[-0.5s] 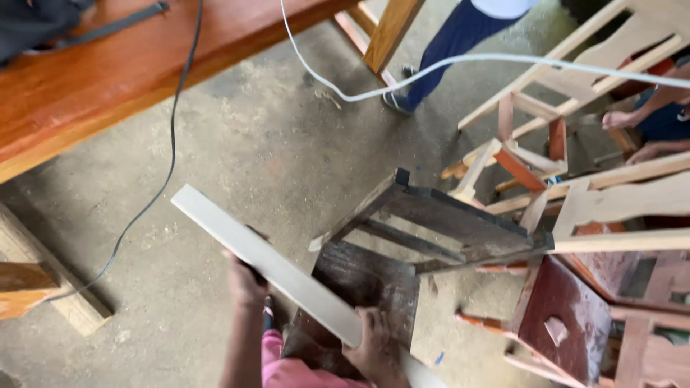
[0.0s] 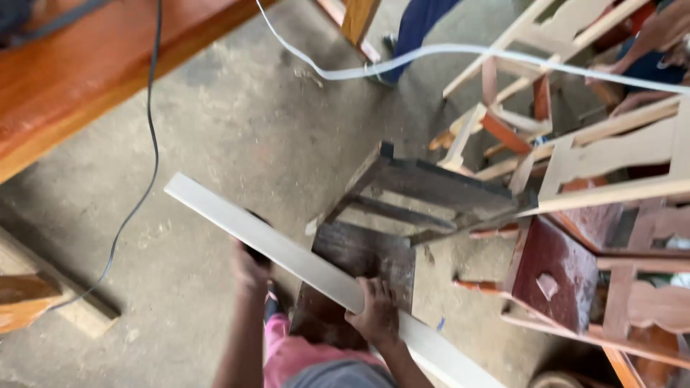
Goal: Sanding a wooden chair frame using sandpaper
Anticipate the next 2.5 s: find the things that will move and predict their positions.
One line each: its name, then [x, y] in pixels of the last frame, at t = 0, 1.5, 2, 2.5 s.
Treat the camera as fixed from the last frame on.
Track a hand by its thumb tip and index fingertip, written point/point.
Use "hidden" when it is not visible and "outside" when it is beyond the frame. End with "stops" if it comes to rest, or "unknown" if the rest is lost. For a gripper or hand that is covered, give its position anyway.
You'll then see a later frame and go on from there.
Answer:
pale wooden chair frame: [318, 276] [315, 271] [315, 265] [312, 263]
black sandpaper piece: [256, 246] [238, 233] [244, 225] [250, 226]
left hand: [248, 230]/[260, 219] [228, 222]/[240, 208] [226, 217]/[245, 212] [241, 217]/[253, 205]
right hand: [349, 305]/[359, 275] [367, 320]/[374, 284] [359, 315]/[381, 280] [371, 313]/[381, 280]

